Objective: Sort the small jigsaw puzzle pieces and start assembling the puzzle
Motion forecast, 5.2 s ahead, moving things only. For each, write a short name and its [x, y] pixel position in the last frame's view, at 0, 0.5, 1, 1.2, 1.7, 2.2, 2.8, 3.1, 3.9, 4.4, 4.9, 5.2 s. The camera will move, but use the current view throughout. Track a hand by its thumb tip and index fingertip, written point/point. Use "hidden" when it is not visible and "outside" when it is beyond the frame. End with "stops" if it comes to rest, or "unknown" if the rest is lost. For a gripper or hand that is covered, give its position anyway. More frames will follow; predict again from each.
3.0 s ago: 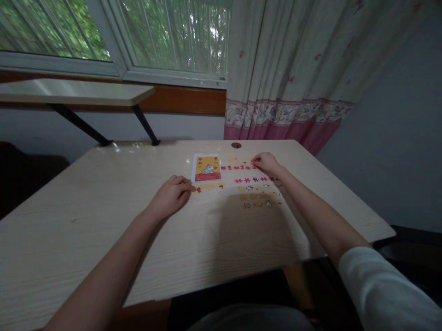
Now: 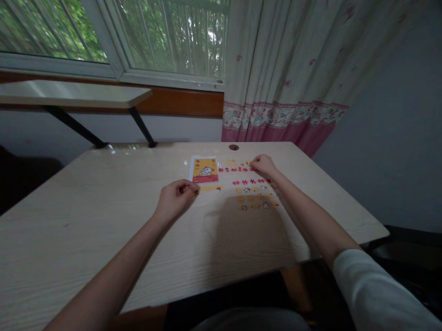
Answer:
yellow and red jigsaw piece: [242, 165] [242, 165] [240, 167] [239, 167] [213, 195] [209, 193] [215, 188] [223, 183] [219, 190] stops
left hand: [194, 187]/[196, 189] [194, 187]/[195, 189] [194, 189]/[196, 190] [195, 188]/[196, 189] [212, 196]/[210, 197] [205, 193]/[206, 195] [204, 189]/[204, 191] [197, 191]/[198, 192] [209, 199]/[213, 194] [213, 201]/[217, 194] stops
right hand: [252, 164]/[252, 166] [245, 164]/[245, 164] [242, 167]/[243, 166] [241, 165]/[239, 162] [215, 197]/[213, 195] [214, 196]/[215, 186] [222, 191]/[219, 186] [230, 185]/[227, 180] [223, 192]/[223, 190] stops

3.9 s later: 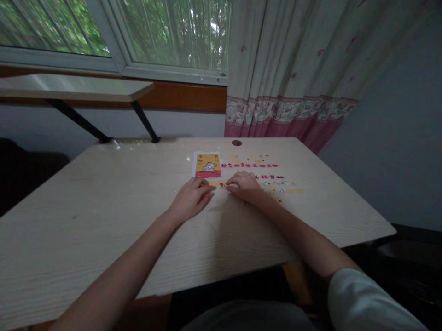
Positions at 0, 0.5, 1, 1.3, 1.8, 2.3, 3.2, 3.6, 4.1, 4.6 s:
left hand: [213, 194]/[217, 189] [216, 196]/[220, 189] [217, 195]/[220, 188] [217, 195]/[221, 187] [218, 195]/[221, 187] [217, 195]/[221, 187] [218, 194]/[223, 185] [218, 195]/[223, 186] [213, 193]/[218, 183] [194, 187]/[198, 184]

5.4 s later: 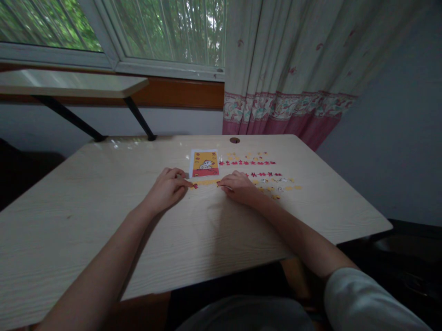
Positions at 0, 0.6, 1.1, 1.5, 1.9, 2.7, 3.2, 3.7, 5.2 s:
yellow jigsaw piece with dark marks: [260, 154] [260, 154] [260, 154] [260, 154] [260, 153] [260, 153] [248, 155] [218, 191] [221, 190]
left hand: [186, 186]/[193, 186] [186, 186]/[194, 185] [187, 186]/[192, 187] [187, 186]/[192, 187] [187, 185]/[191, 187] [186, 186]/[192, 186] [188, 185]/[196, 185] [214, 192]/[215, 194] [187, 177]/[189, 179]
right hand: [223, 188]/[218, 186] [223, 187]/[219, 185] [224, 186]/[222, 186] [225, 185]/[223, 185] [253, 158]/[249, 158] [261, 153]/[259, 153] [247, 157]/[247, 155] [220, 190]/[216, 188] [226, 192]/[224, 188]

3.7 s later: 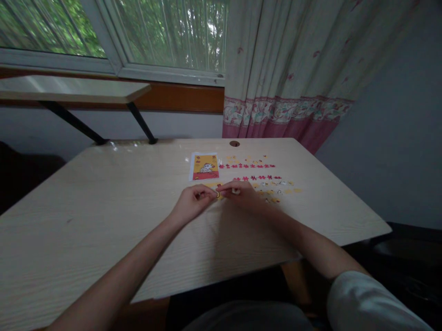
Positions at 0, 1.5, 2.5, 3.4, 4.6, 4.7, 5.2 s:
yellow jigsaw piece with dark marks: [219, 194] [221, 194] [256, 157] hidden [254, 158] stops
yellow jigsaw piece with red spot: [253, 161] [253, 161] hidden [252, 162] [219, 192] stops
left hand: [215, 195]/[216, 198] [188, 181]/[190, 183] [189, 181]/[191, 183] [190, 183]/[193, 184] [215, 194]/[215, 196] stops
right hand: [221, 194]/[217, 191] [226, 196]/[225, 191] [258, 158]/[258, 156] [253, 163]/[253, 162] [222, 192]/[223, 190] [221, 192]/[224, 190] [221, 191]/[222, 186]

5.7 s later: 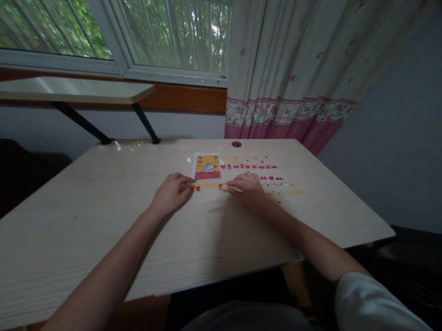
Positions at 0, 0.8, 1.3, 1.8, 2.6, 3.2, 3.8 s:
right hand: [226, 190]/[227, 185] [224, 194]/[222, 191] [225, 193]/[222, 192] [225, 190]/[224, 187] [224, 190]/[223, 187] [231, 181]/[230, 180] [269, 154]/[267, 154]

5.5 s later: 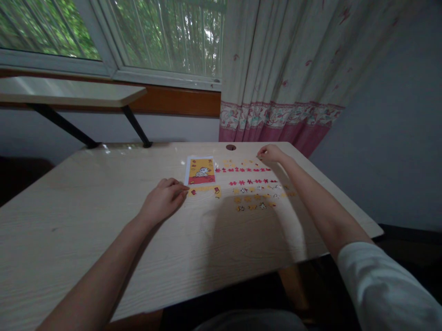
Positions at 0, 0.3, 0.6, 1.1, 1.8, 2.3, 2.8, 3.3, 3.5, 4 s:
yellow jigsaw piece with red patch: [258, 157] [261, 159] [256, 163] [259, 161] [261, 162] [209, 180] [196, 189] [196, 190] [194, 200] [191, 200]
right hand: [261, 157]/[258, 156] [264, 160]/[261, 160] [259, 167]/[256, 164] [260, 159]/[262, 162] [261, 161]/[262, 160] [210, 184]/[210, 180] [200, 194]/[200, 187] [201, 192]/[201, 188] [196, 201]/[196, 197] [191, 202]/[193, 197]

